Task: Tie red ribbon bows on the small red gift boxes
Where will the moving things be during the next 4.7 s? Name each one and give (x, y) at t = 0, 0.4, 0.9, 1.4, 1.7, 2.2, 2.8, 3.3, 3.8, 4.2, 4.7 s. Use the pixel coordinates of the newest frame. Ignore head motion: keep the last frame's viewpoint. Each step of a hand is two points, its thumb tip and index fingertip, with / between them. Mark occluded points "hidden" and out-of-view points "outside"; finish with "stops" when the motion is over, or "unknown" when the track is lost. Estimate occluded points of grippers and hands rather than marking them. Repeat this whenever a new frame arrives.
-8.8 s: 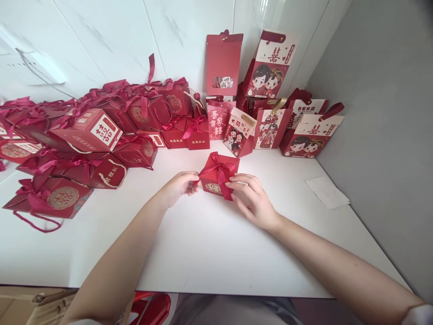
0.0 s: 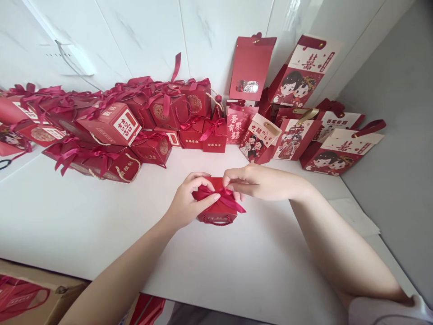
small red gift box with ribbon bow and red cord handle: (217, 201) (216, 204) (217, 206) (217, 200) (215, 196) (211, 198) (212, 204) (218, 205) (223, 207) stops
left hand: (218, 194)/(212, 192) (217, 197)/(213, 197) (217, 200)/(215, 200) (215, 193)/(212, 193) (196, 178)/(199, 178) (199, 182)/(191, 193) (197, 184)/(188, 198) (201, 189)/(200, 201) (201, 199)/(201, 210) (229, 199)/(210, 212) (218, 189)/(216, 206)
right hand: (231, 188)/(230, 195) (223, 183)/(232, 186) (225, 193)/(238, 194) (235, 169)/(224, 163) (223, 172)/(227, 177) (205, 188)/(205, 191) (218, 193)/(215, 198) (235, 191)/(225, 192) (251, 224)/(253, 221) (240, 245)/(238, 244) (247, 203)/(250, 214)

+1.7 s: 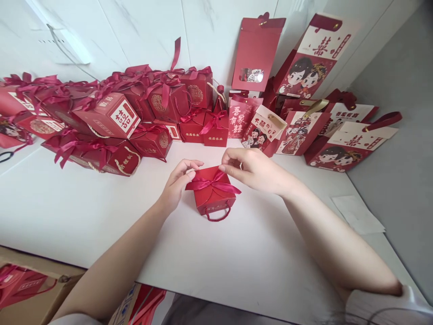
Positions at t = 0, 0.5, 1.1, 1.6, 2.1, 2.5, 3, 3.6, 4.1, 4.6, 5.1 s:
small red gift box with ribbon bow and red cord handle: (214, 191) (210, 193) (211, 199) (218, 201) (222, 203) (226, 204) (224, 202) (222, 203) (223, 202) (226, 202) (221, 201)
left hand: (195, 172)/(198, 173) (198, 177)/(190, 188) (195, 179)/(186, 193) (200, 184)/(199, 196) (200, 195)/(200, 205) (229, 195)/(209, 208) (217, 184)/(215, 201) (225, 203)/(218, 204) (215, 193)/(209, 205) (212, 186)/(210, 201) (216, 185)/(200, 197)
right hand: (223, 167)/(227, 172) (204, 183)/(204, 185) (218, 188)/(214, 193) (235, 186)/(225, 188) (251, 220)/(253, 217) (239, 241)/(236, 240) (247, 198)/(250, 210) (246, 203)/(255, 224) (249, 204)/(253, 222) (258, 200)/(258, 219) (265, 198)/(266, 198)

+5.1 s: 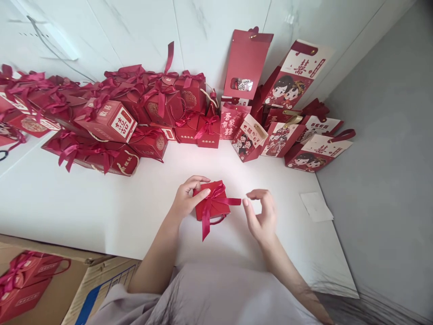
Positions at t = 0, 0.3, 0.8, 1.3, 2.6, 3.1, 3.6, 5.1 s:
small red gift box with ribbon bow and red cord handle: (212, 201) (211, 201) (212, 202) (207, 201) (205, 208) (205, 208) (205, 205) (204, 204)
large open brown cardboard carton: (39, 283) (39, 283) (39, 283) (39, 283) hidden outside (33, 296) (33, 296)
left hand: (208, 189)/(195, 198) (209, 196)/(194, 197) (210, 186)/(205, 195) (201, 175)/(198, 173) unknown
right hand: (245, 200)/(246, 199) (202, 240)/(210, 224) (230, 212)/(225, 214) (227, 192)/(221, 194) (220, 199)/(228, 202) (218, 200)/(225, 204) (221, 205)/(226, 203) (211, 188)/(218, 197)

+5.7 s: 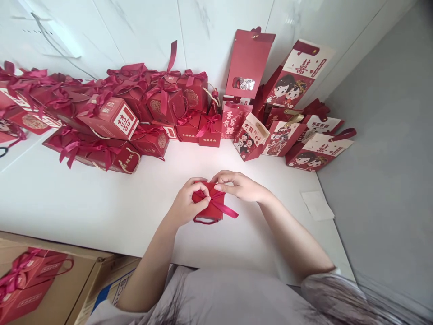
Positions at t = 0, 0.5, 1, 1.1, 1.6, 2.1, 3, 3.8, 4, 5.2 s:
small red gift box with ribbon bow and red cord handle: (209, 202) (207, 201) (207, 203) (208, 203) (208, 200) (212, 193) (217, 160) (217, 159) (214, 157) (219, 153)
left hand: (207, 198)/(207, 198) (198, 184)/(197, 177) (200, 191)/(194, 181) (208, 195)/(204, 192) (207, 197)/(203, 185) unknown
right hand: (215, 187)/(220, 194) (227, 170)/(227, 178) (220, 186)/(223, 190) (216, 183)/(221, 187) (225, 175)/(223, 177) (223, 213)/(223, 176) (228, 164)/(224, 155) (229, 164)/(225, 156) (234, 163)/(227, 154) (231, 165)/(233, 146)

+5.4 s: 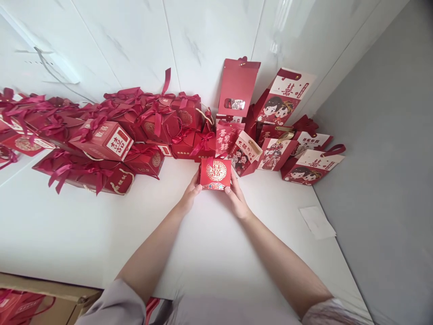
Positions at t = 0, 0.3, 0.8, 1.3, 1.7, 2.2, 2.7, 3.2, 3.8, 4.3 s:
small red gift box with ribbon bow and red cord handle: (215, 173) (215, 175) (213, 175) (214, 175) (209, 175) (214, 178) (215, 179) (215, 181) (209, 177) (219, 185)
left hand: (201, 184)/(205, 166) (203, 184)/(206, 166) (201, 183)/(206, 169) (199, 180)/(200, 167) (202, 182)/(206, 171) (194, 175)/(219, 184) (193, 176)/(219, 183) (199, 178)/(220, 182) (204, 191)/(194, 165) (213, 202)/(207, 172)
right hand: (226, 187)/(229, 166) (225, 188)/(228, 166) (223, 190)/(227, 169) (220, 192)/(234, 171) (215, 196)/(226, 176) (227, 189)/(233, 171) (212, 200)/(239, 170) (211, 198)/(234, 172) (236, 189)/(228, 170) (235, 180)/(228, 171)

